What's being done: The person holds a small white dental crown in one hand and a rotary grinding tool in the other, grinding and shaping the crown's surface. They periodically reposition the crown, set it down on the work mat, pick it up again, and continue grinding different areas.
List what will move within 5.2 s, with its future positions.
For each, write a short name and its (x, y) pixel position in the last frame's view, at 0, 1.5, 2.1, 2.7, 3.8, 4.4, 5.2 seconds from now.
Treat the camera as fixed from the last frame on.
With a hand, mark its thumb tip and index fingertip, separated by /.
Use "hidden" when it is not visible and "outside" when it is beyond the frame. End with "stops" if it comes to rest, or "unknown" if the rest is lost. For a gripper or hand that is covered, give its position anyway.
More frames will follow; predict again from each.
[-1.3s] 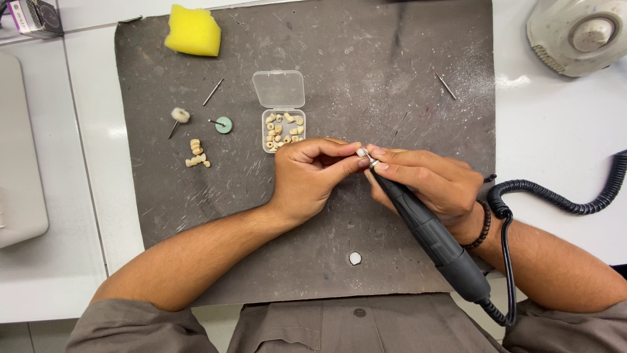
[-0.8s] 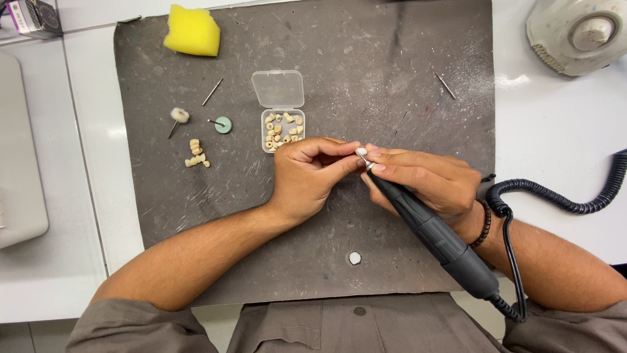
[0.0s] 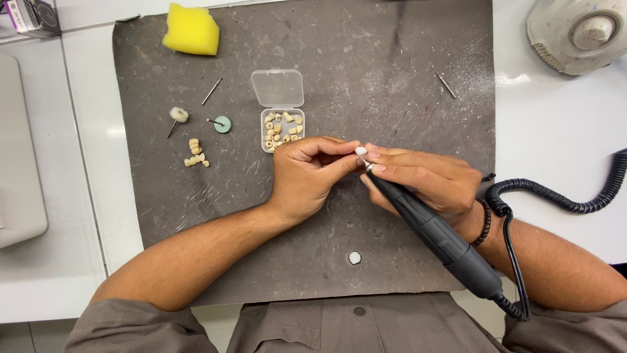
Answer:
black rotary grinding handpiece: (436, 231) (447, 231) (460, 216) (456, 218) stops
left hand: (357, 159)/(358, 148) (358, 160)/(360, 149) (362, 160)/(370, 140) stops
right hand: (368, 183)/(376, 165) (375, 176)/(388, 158) (380, 173)/(391, 153) (374, 177)/(383, 154) stops

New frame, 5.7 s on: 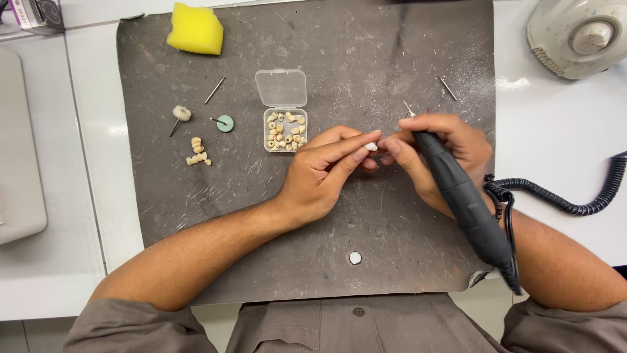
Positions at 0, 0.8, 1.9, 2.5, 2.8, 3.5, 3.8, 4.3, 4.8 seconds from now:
small white dental crown: (371, 146) (369, 148) (370, 145) (369, 146) (369, 147) (368, 148) (366, 149) (379, 183) (382, 188)
black rotary grinding handpiece: (460, 193) (440, 203) (437, 202) (435, 202) (434, 202) (431, 203) (454, 183) (453, 157) (449, 158)
left hand: (363, 154)/(381, 134) (362, 157)/(381, 133) (360, 154)/(381, 132) (360, 153)/(380, 133) (359, 152)/(379, 135) (363, 156)/(377, 138) (366, 159)/(368, 143) (374, 190)/(390, 143) (375, 196)/(389, 142)
right hand: (392, 139)/(404, 118) (381, 156)/(393, 132) (381, 156)/(393, 132) (380, 157)/(390, 132) (380, 157)/(390, 132) (376, 157)/(387, 132) (391, 134)/(401, 113) (402, 108)/(412, 85) (397, 112)/(409, 88)

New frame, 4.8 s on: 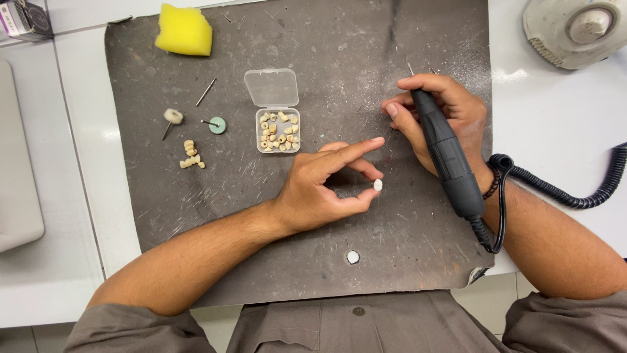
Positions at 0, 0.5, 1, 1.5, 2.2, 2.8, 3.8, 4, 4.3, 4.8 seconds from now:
small white dental crown: (378, 184) (378, 189) (379, 200) (368, 155) (368, 107) stops
black rotary grinding handpiece: (446, 153) (445, 155) (446, 160) (439, 144) (447, 120) (446, 119) (448, 118) (449, 118) (451, 123) (438, 146)
small clear hinged box of crowns: (276, 112) (276, 112) (276, 112) (276, 112) (256, 95) stops
left hand: (372, 193)/(383, 138) (372, 197)/(384, 144) (372, 208)/(386, 161) (361, 164)/(368, 116) (364, 112)/(371, 70) (363, 115)/(369, 70) unknown
right hand: (392, 107)/(404, 83) (391, 108)/(402, 87) (391, 113)/(402, 92) (388, 102)/(397, 77) (396, 71)/(406, 39) (394, 73)/(404, 42) (396, 74)/(404, 45) (396, 74)/(404, 45) (393, 82)/(401, 52) (376, 115)/(385, 82)

